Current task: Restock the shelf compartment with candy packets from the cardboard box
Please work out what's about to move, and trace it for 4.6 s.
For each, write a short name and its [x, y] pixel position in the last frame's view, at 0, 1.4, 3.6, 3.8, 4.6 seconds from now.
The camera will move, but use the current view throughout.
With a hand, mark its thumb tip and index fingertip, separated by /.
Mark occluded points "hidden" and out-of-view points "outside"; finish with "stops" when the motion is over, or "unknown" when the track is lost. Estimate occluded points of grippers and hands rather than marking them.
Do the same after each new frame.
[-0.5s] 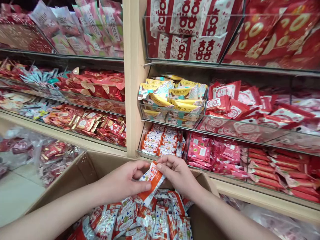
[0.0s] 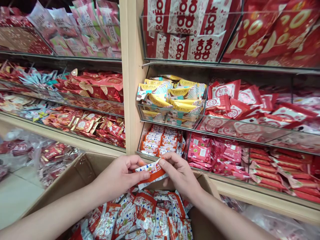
white and orange candy packet: [151, 175] [147, 183] hidden hidden hidden
left hand: [153, 174]/[150, 175] [147, 186]/[152, 154] unknown
right hand: [160, 161]/[160, 165] [156, 179]/[150, 170] [155, 176]/[158, 179] outside/[156, 233] [146, 218]/[148, 217]

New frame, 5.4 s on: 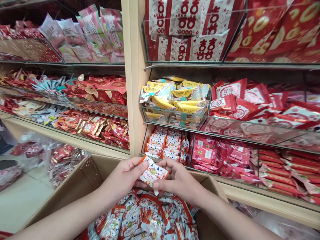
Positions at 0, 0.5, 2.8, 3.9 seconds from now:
white and orange candy packet: hidden hidden [140, 213] [161, 164]
left hand: [154, 162]/[156, 167] [151, 159]/[154, 159] [151, 206]/[159, 198] [150, 158]/[146, 150]
right hand: [152, 184]/[157, 170] [155, 190]/[152, 164] unknown

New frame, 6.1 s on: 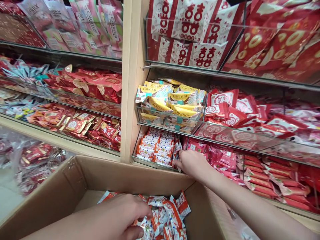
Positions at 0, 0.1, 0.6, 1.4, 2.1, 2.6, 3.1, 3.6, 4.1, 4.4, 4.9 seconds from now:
white and orange candy packet: hidden hidden hidden hidden [138, 224] [146, 199] [149, 193] [171, 149] [164, 146] hidden hidden
right hand: [177, 159]/[183, 161] [181, 162]/[184, 163] [184, 158]/[182, 158] [159, 233]/[162, 232] outside [155, 189]/[157, 184] [152, 207]/[156, 191] [169, 156]/[168, 150] [166, 152]/[158, 152] [165, 152]/[162, 155] [155, 152]/[155, 154]

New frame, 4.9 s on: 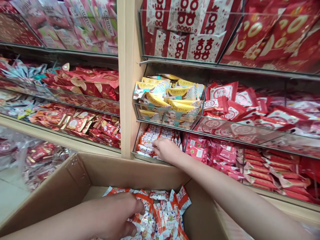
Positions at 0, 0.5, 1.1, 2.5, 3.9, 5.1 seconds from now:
white and orange candy packets: hidden hidden hidden [146, 187] [135, 195] [135, 178]
left hand: [133, 232]/[141, 224] [128, 238]/[136, 225] outside/[135, 228] [150, 186]/[155, 171] [139, 198]/[148, 166] [143, 159]/[140, 149]
right hand: [154, 148]/[155, 150] [151, 145]/[149, 147] outside unknown

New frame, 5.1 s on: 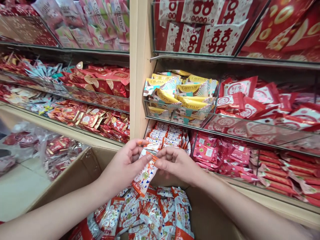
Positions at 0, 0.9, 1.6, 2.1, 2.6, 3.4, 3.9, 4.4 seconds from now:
white and orange candy packets: [146, 172] [160, 154] [171, 147] hidden hidden hidden hidden hidden
left hand: [154, 154]/[150, 145] [151, 153]/[151, 155] [156, 186]/[164, 188] unknown
right hand: [155, 159]/[157, 160] [165, 158]/[165, 152] [175, 145]/[174, 146] outside [173, 222]/[175, 227] [168, 174]/[170, 175] [165, 184]/[168, 175] [167, 186]/[160, 173]

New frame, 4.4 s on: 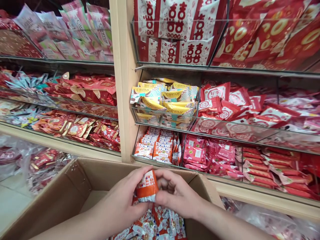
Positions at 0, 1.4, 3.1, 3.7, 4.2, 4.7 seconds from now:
white and orange candy packet: [146, 187] [163, 149] hidden hidden hidden hidden
white and orange candy packet: hidden hidden hidden [147, 192] [150, 202] [147, 141]
left hand: [148, 199]/[154, 167] [153, 234]/[151, 239] outside/[150, 221] [153, 186]/[153, 186] [149, 211]/[146, 210] [137, 225]/[136, 213]
right hand: [154, 193]/[149, 180] [171, 151]/[166, 153] unknown

